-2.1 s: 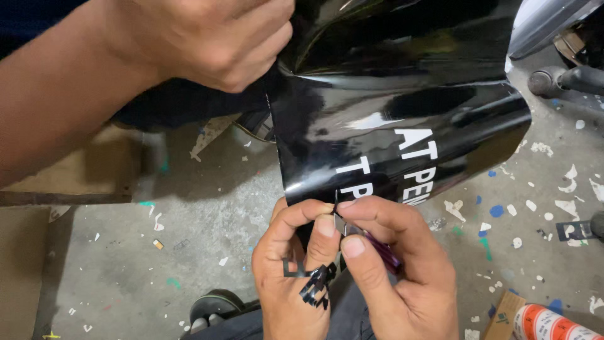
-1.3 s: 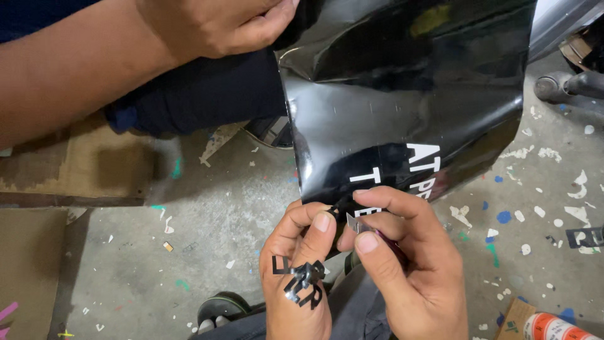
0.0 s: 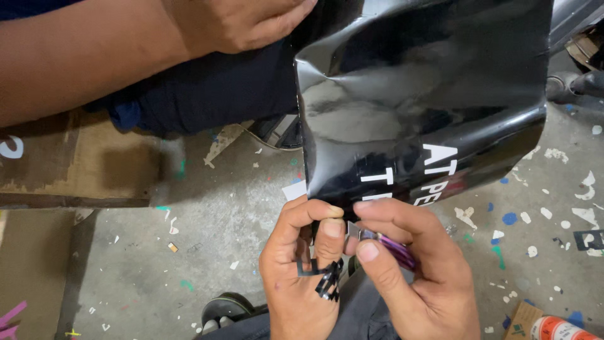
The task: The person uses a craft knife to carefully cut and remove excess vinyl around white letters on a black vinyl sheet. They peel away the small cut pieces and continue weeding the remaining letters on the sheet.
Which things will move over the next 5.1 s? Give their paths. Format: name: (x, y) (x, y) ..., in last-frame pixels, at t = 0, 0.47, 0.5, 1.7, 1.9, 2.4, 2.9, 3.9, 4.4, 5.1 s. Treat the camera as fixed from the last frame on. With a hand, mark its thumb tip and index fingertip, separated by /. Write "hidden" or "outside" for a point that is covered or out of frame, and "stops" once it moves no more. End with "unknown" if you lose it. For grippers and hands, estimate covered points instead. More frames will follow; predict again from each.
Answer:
purple craft knife: (389, 248) (390, 249) (391, 249) (384, 249) (385, 248) (376, 241) (395, 232) (312, 314) outside outside
black vinyl letter A: (347, 213) (352, 216) (352, 217) (345, 207) (344, 208) (344, 206) (334, 206) (274, 288) outside outside
left hand: (337, 223)/(336, 214) (341, 221)/(340, 214) (342, 221)/(341, 215) (344, 221)/(335, 211) (343, 221)/(333, 212) (344, 221)/(336, 212) (321, 217)/(329, 210) (254, 309)/(266, 297) outside outside
right hand: (366, 251)/(370, 212) (365, 251)/(375, 220) (364, 250)/(372, 221) (359, 243)/(362, 212) (359, 243)/(360, 211) (366, 242)/(362, 212) (401, 238)/(397, 185) (300, 284)/(292, 272) outside outside

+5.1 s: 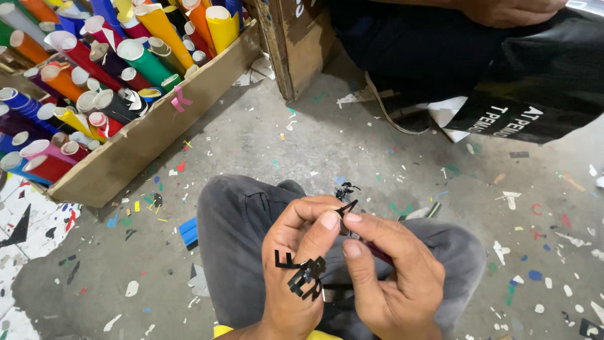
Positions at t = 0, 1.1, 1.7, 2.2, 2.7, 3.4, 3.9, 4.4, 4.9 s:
purple craft knife: (376, 249) (381, 253) (388, 252) (381, 245) (428, 239) (410, 235) (400, 232) stops
black vinyl letter A: (346, 209) (357, 216) (353, 218) (355, 221) (372, 240) (373, 240) (361, 229) (355, 230) (347, 224)
left hand: (329, 221)/(336, 219) (348, 237)/(347, 227) (351, 238)/(346, 226) (347, 234)/(345, 222) (359, 251)/(364, 255) (357, 257)/(366, 252) (347, 246)/(343, 223) (337, 251)/(346, 241) (341, 238)/(349, 231)
right hand: (352, 239)/(362, 222) (368, 244)/(375, 227) (370, 245)/(374, 223) (371, 246)/(375, 220) (416, 249)/(387, 233) (390, 233)/(378, 236) (379, 224)/(368, 226) (372, 224)/(367, 222) (369, 219)/(364, 220)

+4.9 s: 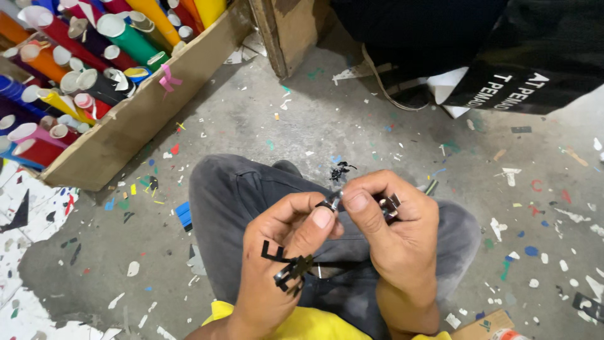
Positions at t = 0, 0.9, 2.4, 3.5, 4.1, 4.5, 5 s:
purple craft knife: (386, 209) (354, 222) (342, 220) (340, 219) (341, 220) (341, 218) (335, 217)
black vinyl letter A: (330, 202) (315, 198) (315, 204) stops
left hand: (324, 216)/(332, 210) (311, 216)/(318, 205) (306, 224)/(311, 217) (309, 224)/(317, 215) (310, 220)/(323, 215) (310, 220)/(323, 219) (304, 218)/(321, 220)
right hand: (353, 196)/(348, 198) (352, 233)/(340, 192) (349, 226)/(336, 199) (351, 227)/(338, 204) (350, 229)/(342, 206) (348, 227)/(341, 204) (342, 225)/(334, 205)

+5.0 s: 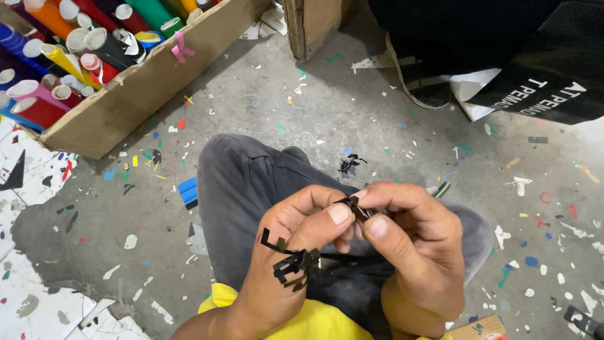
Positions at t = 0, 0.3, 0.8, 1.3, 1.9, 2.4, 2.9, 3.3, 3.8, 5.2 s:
purple craft knife: (366, 215) (366, 210) (407, 210) (450, 218) (496, 196) (499, 177) (486, 169) (487, 169) (489, 170) (481, 167)
black vinyl letter A: (349, 203) (349, 204) (317, 184) (214, 168) hidden hidden hidden hidden hidden hidden
left hand: (336, 213)/(351, 217) (331, 214)/(349, 222) (312, 204)/(319, 200) (207, 181)/(220, 177) (346, 181)/(341, 183) (341, 174)/(335, 169) (341, 171)/(336, 166) (333, 160)/(333, 159) (332, 163)/(331, 160) (339, 176)/(334, 171)
right hand: (374, 225)/(366, 203) (373, 220)/(369, 196) (426, 192)/(406, 163) (501, 199)/(487, 166) (566, 162)/(550, 156) (557, 161)/(546, 149) (527, 146)/(517, 120) (524, 143)/(515, 118) (527, 144)/(519, 123) (516, 144)/(507, 124)

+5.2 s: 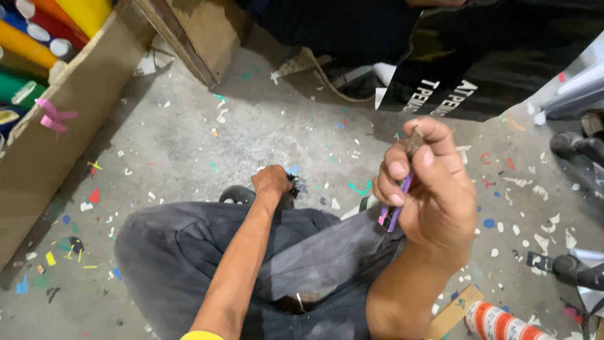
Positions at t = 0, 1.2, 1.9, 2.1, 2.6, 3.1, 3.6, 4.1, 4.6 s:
purple craft knife: (402, 187) (342, 200) (309, 191) (294, 189) (288, 197) (285, 206) (286, 212) (288, 228) (285, 229)
left hand: (285, 184)/(279, 179) (299, 182)/(284, 166) (267, 195)/(251, 170) (272, 195)/(254, 171) (267, 192)/(250, 178) (262, 201)/(252, 190) (257, 208)/(254, 195) (262, 224)/(254, 205) (262, 223)/(253, 207)
right hand: (429, 155)/(415, 134) (344, 169)/(334, 151) (309, 191)/(299, 169) (301, 196)/(291, 173) (292, 206)/(284, 181) (292, 217)/(284, 191) (296, 220)/(284, 196) (289, 239)/(281, 206) (291, 240)/(282, 211)

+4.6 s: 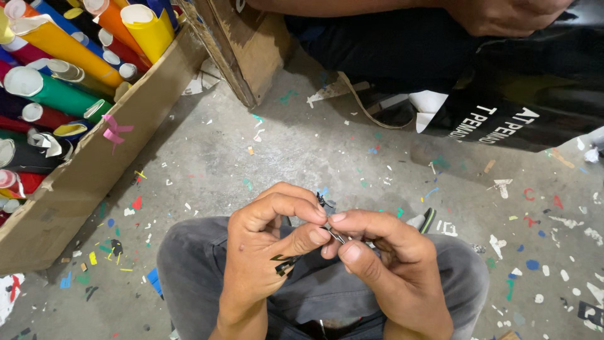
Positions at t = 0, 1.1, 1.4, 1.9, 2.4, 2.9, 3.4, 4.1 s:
purple craft knife: (343, 240) (369, 219) (382, 226) (391, 189) (415, 172) (471, 149) (487, 135) (503, 133)
black vinyl sheet with white letters: (528, 90) (528, 90) (528, 90) (528, 90) (528, 90) (555, 87) (557, 100) (539, 120)
left hand: (325, 232)/(317, 217) (326, 226)/(325, 203) (326, 219)/(327, 204) (395, 218)/(376, 163) (428, 178)/(420, 166) (494, 145)/(463, 164) (517, 131)/(486, 144) (537, 130)/(502, 142)
right hand: (349, 251)/(341, 223) (365, 227)/(378, 204) (349, 227)/(386, 197) (381, 190)/(426, 150) (592, 188)/outside (562, 132)/(566, 119) (569, 143)/(546, 132) (557, 145)/(542, 137)

